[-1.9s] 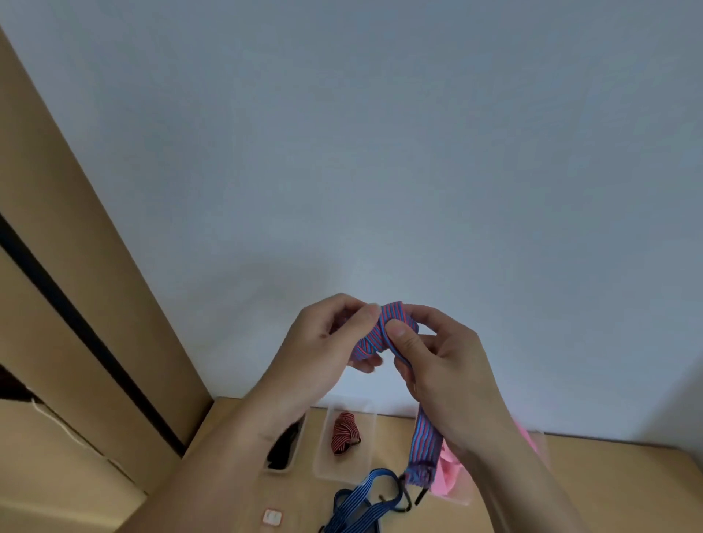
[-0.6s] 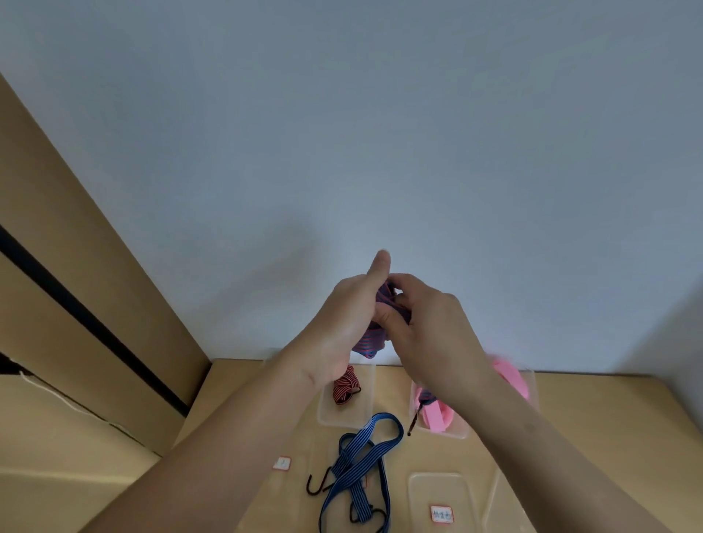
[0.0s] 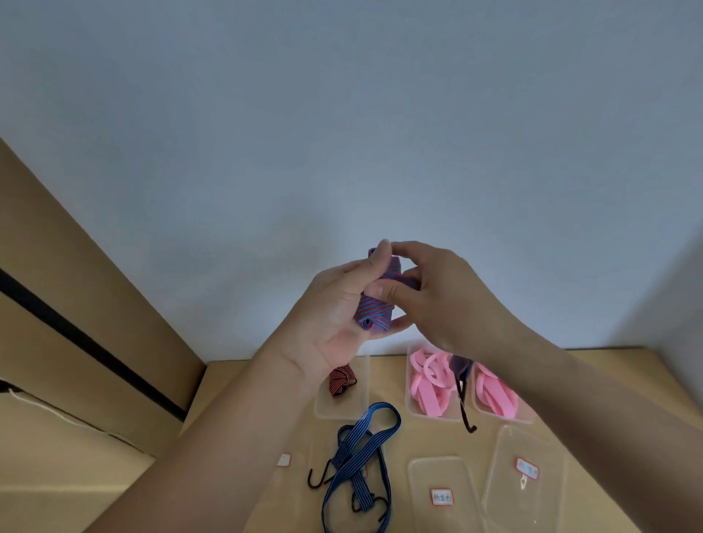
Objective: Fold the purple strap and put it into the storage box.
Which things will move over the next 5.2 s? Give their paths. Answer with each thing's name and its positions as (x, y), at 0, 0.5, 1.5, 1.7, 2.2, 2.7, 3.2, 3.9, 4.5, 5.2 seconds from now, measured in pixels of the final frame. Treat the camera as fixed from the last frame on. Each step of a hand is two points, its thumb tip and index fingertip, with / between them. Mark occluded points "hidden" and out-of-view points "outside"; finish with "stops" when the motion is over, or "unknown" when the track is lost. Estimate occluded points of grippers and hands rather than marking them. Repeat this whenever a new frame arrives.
purple striped strap with hooks: (378, 299) (366, 285) (344, 291) (343, 289) (348, 279) (362, 291) (345, 304) (342, 293) (365, 283) (339, 308)
left hand: (395, 247)/(407, 266) (387, 240)/(384, 265) (368, 242)/(374, 263) (351, 231)/(354, 256) (366, 247)/(361, 254) (373, 242)/(379, 268) (361, 248)/(361, 282) (298, 223)/(352, 274) (374, 243)/(366, 263) (353, 264)/(363, 293)
right hand: (368, 282)/(375, 252) (388, 272)/(393, 253) (350, 281)/(362, 275) (348, 291)/(341, 298) (355, 271)/(362, 287) (359, 290)/(355, 290) (353, 296)/(363, 285) (336, 305)/(329, 262) (340, 297)/(353, 270) (394, 307)/(375, 306)

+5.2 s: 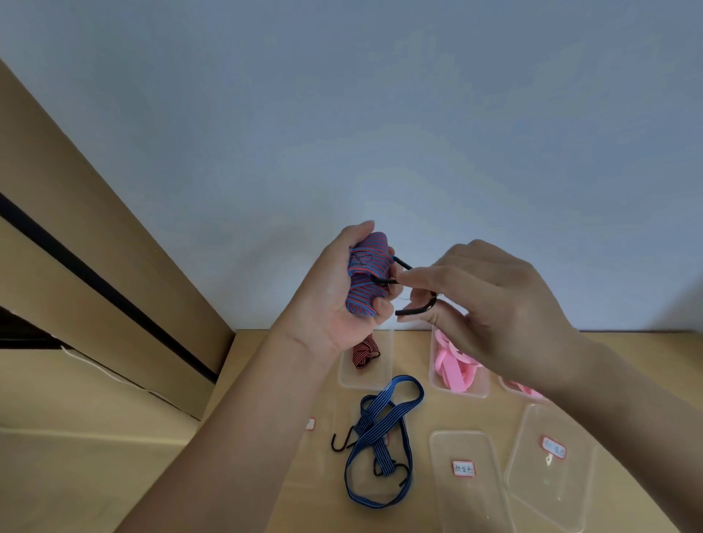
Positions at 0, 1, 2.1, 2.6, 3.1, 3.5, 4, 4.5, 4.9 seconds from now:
purple striped strap with hooks: (369, 274) (355, 284) (393, 289) (364, 285) (368, 293) (379, 286) (387, 282) (393, 287) (402, 296)
left hand: (385, 230)/(395, 259) (374, 237)/(369, 260) (393, 235)/(407, 295) (372, 252)/(391, 283) (374, 278)/(389, 294) (384, 272)/(399, 289) (372, 283)/(380, 290) (356, 278)/(374, 302) (368, 277)/(378, 306)
right hand: (429, 271)/(408, 272) (432, 290)/(453, 300) (399, 283)/(429, 312) (392, 324)/(431, 337) (400, 315)/(393, 303) (420, 290)/(415, 308) (408, 307)/(421, 325) (427, 313)/(418, 310) (426, 333)/(420, 339)

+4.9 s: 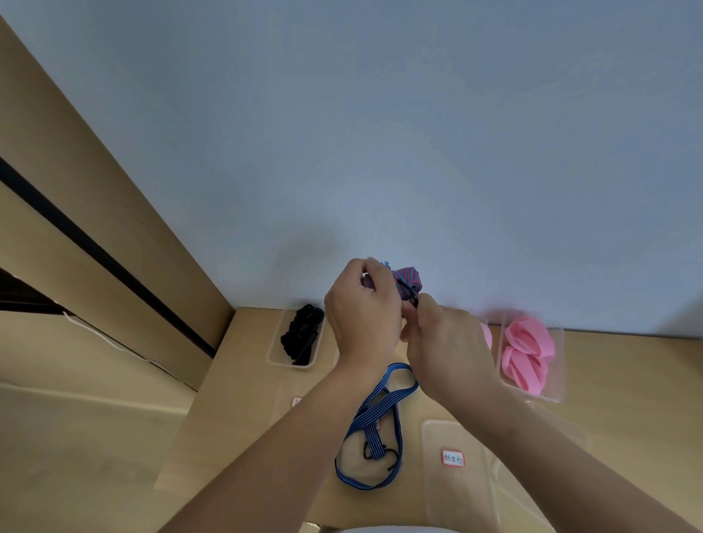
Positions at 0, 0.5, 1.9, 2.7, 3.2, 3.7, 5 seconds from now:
purple striped strap with hooks: (402, 284) (402, 293) (388, 298) (390, 333) (387, 336) (374, 324) (373, 322)
left hand: (369, 261)/(377, 292) (368, 267)/(373, 301) (395, 278)/(379, 280) (362, 346)/(369, 329) (365, 344)/(365, 322) (358, 350)/(351, 324) (354, 347)/(350, 323)
right hand: (424, 322)/(418, 329) (391, 319)/(406, 277) (372, 328)/(384, 265) (376, 349)/(386, 313) (374, 347)/(389, 323) (365, 332)/(378, 315) (372, 349)/(371, 322)

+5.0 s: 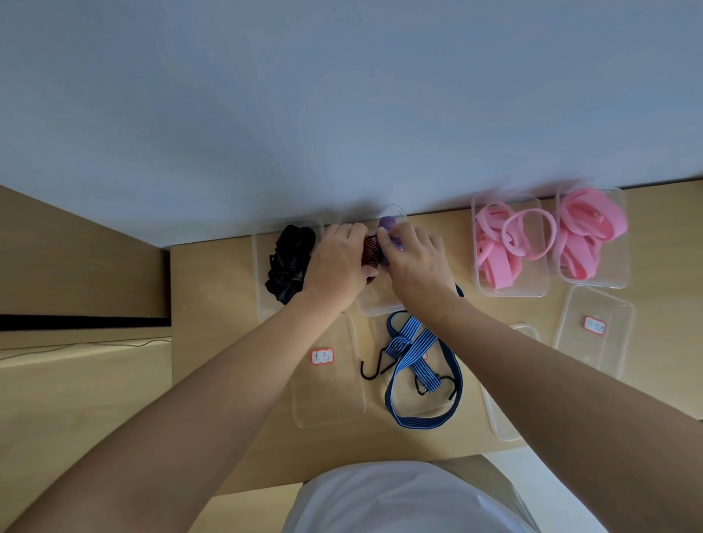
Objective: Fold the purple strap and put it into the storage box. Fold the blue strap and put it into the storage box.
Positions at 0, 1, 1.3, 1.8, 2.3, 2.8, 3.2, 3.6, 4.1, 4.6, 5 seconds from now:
purple striped strap with hooks: (388, 231) (389, 249) stops
blue striped strap with hooks: (418, 363) (418, 363) (418, 363) (418, 363) (418, 363) (414, 353) (414, 362) (427, 387) (411, 411) (403, 399) (388, 399)
left hand: (373, 273)/(360, 242) (382, 263)/(364, 221) (397, 277)/(369, 230) (400, 392)/(368, 350) (383, 380)/(385, 383) (398, 357)/(399, 371) (394, 363)/(392, 365) (413, 439)/(415, 376) (423, 376)/(409, 362) (427, 395)/(410, 352) (414, 402)/(388, 333)
right hand: (396, 269)/(388, 233) (410, 258)/(402, 217) (418, 258)/(427, 216) (443, 357)/(434, 323) (432, 369)/(425, 365) (397, 354)/(404, 339) (406, 350)/(410, 347) (426, 349)/(427, 351) (422, 376)/(419, 371) (446, 376)/(445, 338) (432, 353)/(412, 332)

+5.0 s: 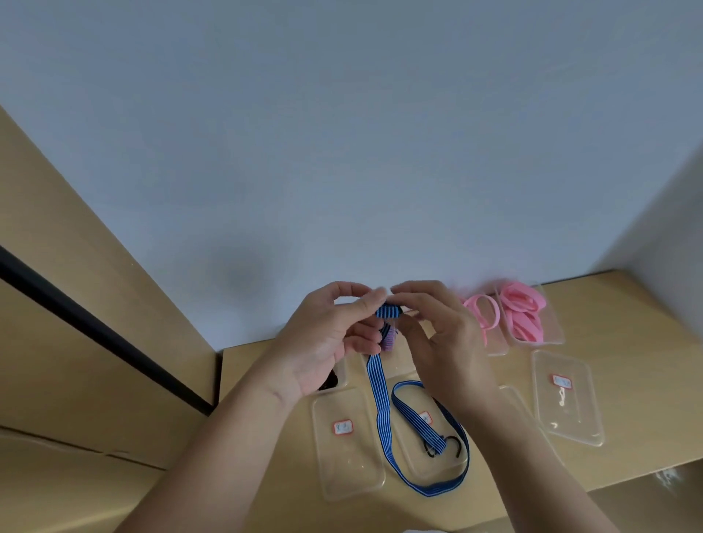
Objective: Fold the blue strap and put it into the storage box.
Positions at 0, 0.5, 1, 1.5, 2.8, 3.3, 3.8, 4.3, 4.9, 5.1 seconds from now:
blue striped strap with hooks: (382, 327) (359, 303) (361, 299) (382, 310) (379, 264) (372, 252) (358, 264) (376, 263) (381, 251) (384, 241)
left hand: (386, 295)/(378, 296) (351, 261)/(352, 259) (349, 276)/(354, 271) (374, 309)/(365, 300) (373, 261)/(374, 261) (367, 248)/(356, 241) (359, 266)/(346, 265) (363, 274)/(359, 269) (373, 265)/(364, 248) (366, 249)/(355, 237)
right hand: (401, 314)/(388, 297) (355, 314)/(367, 281) (370, 305)/(362, 309) (388, 290)/(401, 323) (373, 272)/(369, 284) (383, 265)/(393, 310) (383, 263)/(370, 297) (403, 228)/(375, 264) (414, 215)/(388, 265) (412, 223)/(379, 270)

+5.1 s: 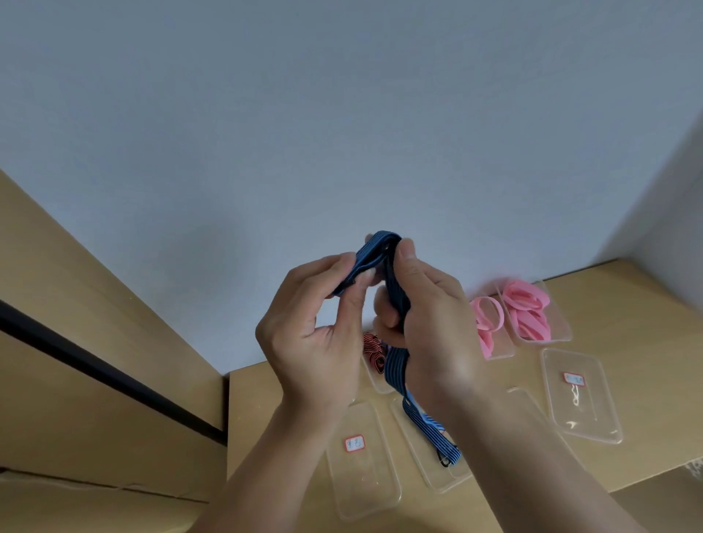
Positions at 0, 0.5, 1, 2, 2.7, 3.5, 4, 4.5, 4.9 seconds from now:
blue striped strap with hooks: (373, 259) (378, 264) (364, 257) (388, 225) (413, 222) (438, 236) (432, 239) (422, 244) (403, 236)
left hand: (355, 270)/(344, 258) (371, 252)/(364, 254) (330, 239)/(338, 245) (372, 209)/(370, 192) (424, 231)/(401, 222) (421, 231)/(420, 219) (405, 253)/(403, 212) (402, 245)/(411, 231) (392, 230)/(387, 221)
right hand: (399, 240)/(370, 290) (384, 255)/(359, 250) (395, 260)/(382, 246) (409, 242)/(397, 221) (439, 211)/(408, 220) (508, 192)/(419, 241) (438, 236)/(417, 254) (415, 244)/(411, 273) (405, 257)/(416, 232)

